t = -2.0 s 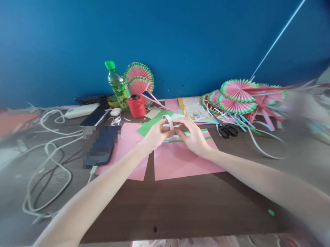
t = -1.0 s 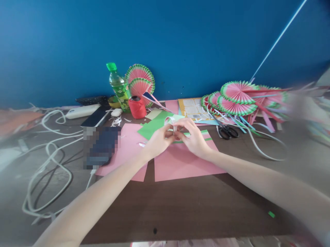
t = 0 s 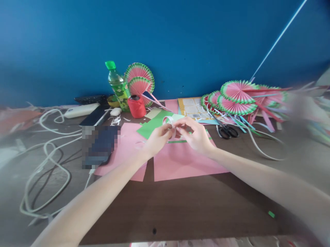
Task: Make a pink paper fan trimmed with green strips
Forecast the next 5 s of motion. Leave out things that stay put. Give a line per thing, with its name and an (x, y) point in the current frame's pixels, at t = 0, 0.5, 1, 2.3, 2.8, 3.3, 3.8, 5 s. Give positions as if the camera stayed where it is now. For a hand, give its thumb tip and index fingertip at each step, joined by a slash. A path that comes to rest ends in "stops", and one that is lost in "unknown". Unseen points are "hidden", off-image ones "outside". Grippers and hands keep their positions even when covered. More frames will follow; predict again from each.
left hand: (175, 130)/(174, 135) (173, 129)/(172, 135) (171, 129)/(170, 137) (172, 132)/(175, 130) (176, 133)/(176, 130) (173, 130)/(174, 127) stops
right hand: (179, 128)/(173, 128) (177, 129)/(176, 129) (176, 130)/(177, 132) (179, 128)/(176, 122) (178, 130)/(177, 132) (177, 133)/(176, 136) stops

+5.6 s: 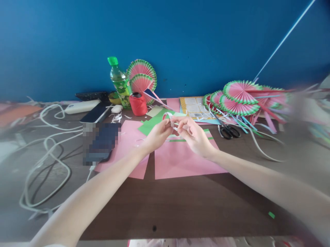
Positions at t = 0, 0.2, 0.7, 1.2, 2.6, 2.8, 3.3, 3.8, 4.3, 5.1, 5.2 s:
white tape roll: (168, 121) (168, 121) (174, 123) (176, 124) hidden hidden (146, 127) stops
short piece of white tape: hidden hidden hidden hidden (174, 124) (175, 124) (180, 133) (179, 135) (183, 140) (182, 145) (182, 145)
left hand: (173, 128)/(176, 128) (173, 126)/(177, 127) (176, 130)/(180, 133) (176, 131)/(180, 131) (171, 124)/(170, 128) (171, 126)/(170, 129) (178, 138)/(174, 136) (173, 144)/(172, 138) (179, 141)/(176, 143) (177, 144)/(175, 146) (177, 144)/(175, 146)
right hand: (178, 128)/(179, 132) (178, 129)/(179, 133) (182, 120)/(184, 123) (185, 117)/(187, 120) (179, 123)/(184, 122) (178, 121)/(182, 123) (183, 136)/(188, 134) (191, 129)/(195, 127) (187, 133)/(195, 136) (196, 143)/(197, 146) (196, 143)/(198, 146)

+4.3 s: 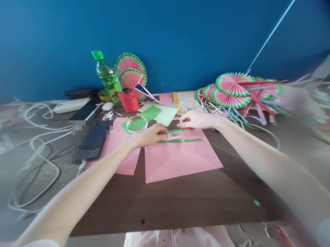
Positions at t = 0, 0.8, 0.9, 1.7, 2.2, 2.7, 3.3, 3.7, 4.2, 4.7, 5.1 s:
left hand: (169, 137)/(167, 139) (168, 140)/(167, 142) (168, 140)/(167, 142) (168, 141)/(167, 142) (167, 140)/(167, 142) (167, 140)/(165, 142) (166, 141)/(164, 141) (167, 141)/(164, 140) (165, 142)/(159, 141) (145, 126)/(143, 128) (139, 132)/(140, 131)
right hand: (178, 128)/(186, 131) (186, 138)/(188, 141) (187, 138)/(188, 141) (183, 140)/(188, 140) (179, 141)/(188, 141) (179, 143)/(187, 141) (178, 145)/(186, 141) (179, 144)/(187, 140) (179, 143)/(187, 141) (178, 143)/(188, 139) (180, 137)/(183, 139)

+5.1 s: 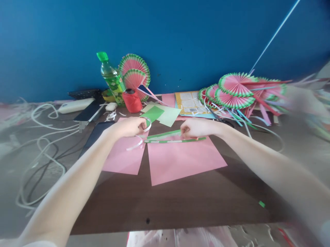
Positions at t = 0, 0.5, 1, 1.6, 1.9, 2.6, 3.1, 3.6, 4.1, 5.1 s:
white tape roll: (145, 124) (163, 123) (162, 125) (163, 122) (162, 122) (161, 122) (152, 113) (144, 119) (137, 124) (137, 124)
short piece of white tape: hidden hidden hidden hidden hidden hidden (169, 111) (173, 121) (171, 126) (198, 137)
left hand: (142, 132)/(143, 131) (158, 132)/(157, 129) (158, 137)/(163, 139) (163, 131)/(166, 134) (164, 124)/(167, 133) (163, 123)/(164, 132) (152, 114)/(152, 125) (159, 117)/(158, 120) (166, 126)/(163, 129) (193, 135)/(191, 139)
right hand: (183, 138)/(186, 139) (170, 126)/(165, 115) (169, 126)/(162, 114) (169, 121)/(171, 121) (169, 120)/(174, 122) (172, 119)/(175, 121) (173, 118)/(178, 118) (175, 121)/(173, 122) (175, 120)/(179, 124) (196, 130)/(204, 130)

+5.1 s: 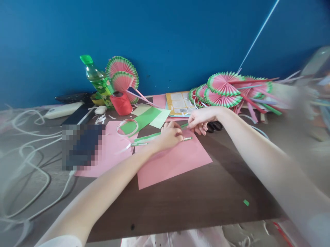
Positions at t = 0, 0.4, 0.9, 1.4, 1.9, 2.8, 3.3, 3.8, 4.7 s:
right hand: (184, 132)/(193, 131) (186, 134)/(196, 132) (189, 135)/(198, 134) (191, 137)/(199, 136) (188, 141)/(199, 136) stops

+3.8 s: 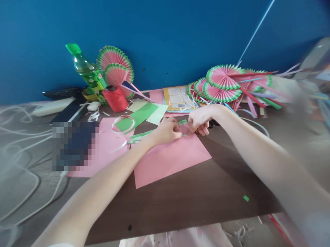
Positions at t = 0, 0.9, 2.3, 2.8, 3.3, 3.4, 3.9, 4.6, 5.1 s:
long green paper strip: (135, 141) (135, 141) (178, 133) (156, 143) (153, 153) (153, 153) (153, 150) (152, 154) (152, 159)
short piece of white tape: (184, 135) (184, 135) (179, 133) (176, 126) (169, 125) (166, 127) (164, 125) hidden hidden
left hand: (181, 134)/(175, 136) (175, 135)/(177, 134) (176, 136)/(177, 135) (176, 130)/(175, 133) (171, 132)/(169, 137) (171, 132)/(169, 136) (169, 130)/(168, 134) (165, 127)/(166, 128) (164, 130)/(169, 128)
right hand: (187, 138)/(196, 132) (186, 139)/(196, 132) (185, 136)/(185, 132) (179, 124)/(180, 128) (167, 121)/(174, 130) (167, 125)/(174, 131) (165, 120)/(174, 126) (167, 125)/(162, 126) (166, 126)/(163, 129)

